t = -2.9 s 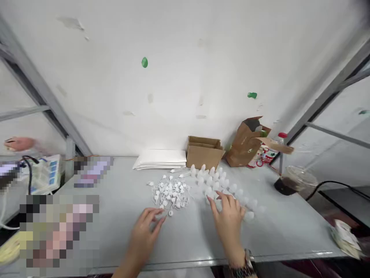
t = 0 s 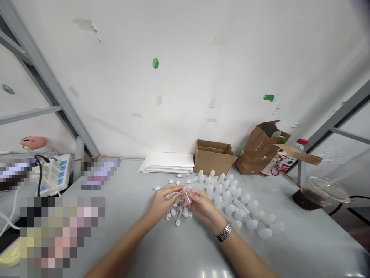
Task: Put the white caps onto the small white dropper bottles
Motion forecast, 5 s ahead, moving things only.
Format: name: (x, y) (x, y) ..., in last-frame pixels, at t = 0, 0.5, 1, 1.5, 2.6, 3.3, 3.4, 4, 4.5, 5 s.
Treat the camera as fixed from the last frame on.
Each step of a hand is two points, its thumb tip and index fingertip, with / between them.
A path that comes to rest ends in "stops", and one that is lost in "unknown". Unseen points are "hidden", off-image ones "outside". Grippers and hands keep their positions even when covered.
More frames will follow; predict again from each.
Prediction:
small translucent white dropper bottle: (187, 198) (182, 200) (182, 193) (182, 192) (181, 196) (185, 192) stops
left hand: (181, 193)/(186, 188) (175, 184)/(175, 185) (178, 187)/(181, 184) (177, 182)/(183, 182) (181, 186)/(187, 185) (182, 187)/(190, 188) (182, 186)/(190, 187) (180, 185)/(188, 185) stops
right hand: (188, 193)/(183, 195) (183, 194)/(179, 194) (184, 189)/(183, 191) (183, 198)/(180, 192) (179, 196)/(179, 206) (186, 193)/(183, 202) (186, 193)/(181, 201) (185, 196)/(182, 203) (181, 198)/(180, 199) (187, 195)/(185, 203)

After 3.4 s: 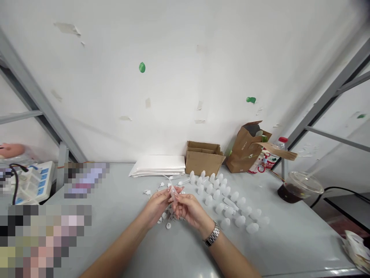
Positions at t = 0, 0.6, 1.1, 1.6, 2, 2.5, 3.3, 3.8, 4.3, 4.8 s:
small translucent white dropper bottle: (173, 193) (172, 194) (173, 195) (174, 195) (171, 195) (175, 194) (185, 185) (182, 189) (173, 193) (169, 194)
white cap with thin strap: (170, 186) (170, 187) (168, 188) (168, 188) (169, 188) (171, 187) (183, 178) (176, 193) (167, 187) (167, 190)
left hand: (171, 188)/(180, 188) (170, 186)/(178, 186) (169, 186)/(175, 185) (171, 188)/(177, 185) (169, 185)/(175, 183) (173, 188)/(178, 185) (175, 204)/(177, 202) (173, 196)/(174, 196) (163, 186)/(163, 184) (166, 186)/(166, 186)
right hand: (175, 194)/(170, 202) (174, 196)/(172, 205) (170, 200)/(170, 200) (176, 196)/(174, 204) (174, 196)/(168, 201) (177, 194)/(174, 202) (187, 185)/(182, 188) (184, 185)/(178, 190) (178, 198)/(174, 195) (174, 199)/(172, 195)

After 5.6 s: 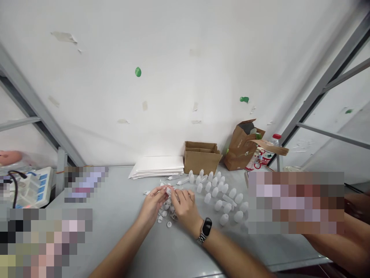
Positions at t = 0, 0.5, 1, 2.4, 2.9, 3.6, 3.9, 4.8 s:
small translucent white dropper bottle: (169, 192) (166, 188) (167, 188) (173, 199) (173, 197) (173, 196) (170, 193) (173, 194)
left hand: (167, 188)/(167, 187) (163, 187)/(164, 184) (160, 185)/(160, 182) (167, 189)/(167, 187) stops
right hand: (175, 198)/(170, 190) (169, 200)/(164, 188) (168, 193)/(165, 186) (175, 195)/(169, 205) (173, 196)/(173, 205) (176, 194)/(173, 200) (174, 194)/(173, 196) (182, 185)/(171, 206)

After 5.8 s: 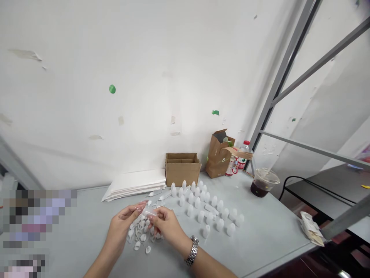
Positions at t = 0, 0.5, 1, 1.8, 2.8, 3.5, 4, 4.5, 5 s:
small translucent white dropper bottle: (150, 214) (147, 218) (147, 214) (149, 216) (150, 216) (152, 210) (153, 207) (149, 212) (155, 202)
white cap with thin strap: (144, 211) (144, 213) (145, 209) (145, 210) (146, 210) (148, 203) (151, 200) (146, 205) (152, 195)
left hand: (143, 207)/(144, 208) (143, 207)/(143, 212) (144, 206)/(148, 202) (145, 208)/(149, 205) (146, 208)/(147, 206) (143, 200)/(145, 199) (138, 199)/(140, 194) (143, 200)/(146, 197) (141, 189)/(149, 190)
right hand: (148, 214)/(151, 219) (144, 220)/(151, 223) (147, 215)/(148, 224) (154, 210)/(149, 225) (146, 220)/(153, 219) (148, 215)/(153, 216) (152, 212)/(158, 212) (147, 218)/(155, 218) (154, 207)/(157, 210)

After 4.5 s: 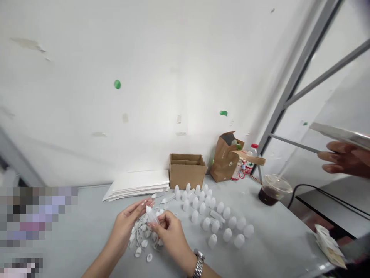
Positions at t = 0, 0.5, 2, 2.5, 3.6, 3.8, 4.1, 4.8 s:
small translucent white dropper bottle: (152, 218) (157, 207) (155, 214) (158, 212) (157, 213) (156, 214) (155, 216) (152, 219)
white cap with thin strap: (149, 209) (155, 198) (150, 208) (153, 205) (152, 206) (151, 208) (149, 209) (145, 213)
left hand: (146, 204)/(149, 200) (145, 192)/(152, 192) (149, 197)/(150, 190) (151, 193)/(155, 188) (150, 196)/(154, 191) (150, 197)/(154, 192) (146, 199)/(151, 195) (142, 202)/(147, 194)
right hand: (150, 224)/(158, 224) (157, 212)/(160, 215) (157, 216)/(160, 219) (158, 215)/(161, 218) (157, 220)/(160, 219) (156, 221)/(159, 221) (156, 221)/(157, 221) (153, 223)/(155, 225)

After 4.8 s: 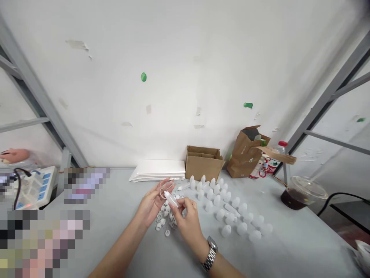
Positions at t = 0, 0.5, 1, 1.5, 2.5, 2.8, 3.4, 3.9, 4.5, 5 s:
small translucent white dropper bottle: (172, 201) (172, 201) (171, 201) (173, 202) (128, 184) (130, 183) stops
white cap with thin strap: (166, 195) (166, 195) (166, 195) (167, 195) (131, 182) stops
left hand: (163, 185)/(167, 179) (164, 187)/(167, 180) (164, 185)/(167, 181) (166, 186)/(171, 179) (135, 182)/(134, 182) (136, 181)/(136, 181) (140, 182)/(129, 175) (163, 201)/(166, 198) (173, 200)/(172, 199) (169, 195)/(171, 197)
right hand: (173, 205)/(174, 207) (173, 204)/(174, 207) (173, 205)/(174, 209) (175, 205)/(177, 212) (175, 202)/(174, 194) (174, 202)/(173, 196) (176, 201)/(174, 195) (200, 191)/(202, 191) (192, 190)/(193, 191) (194, 191)/(194, 192)

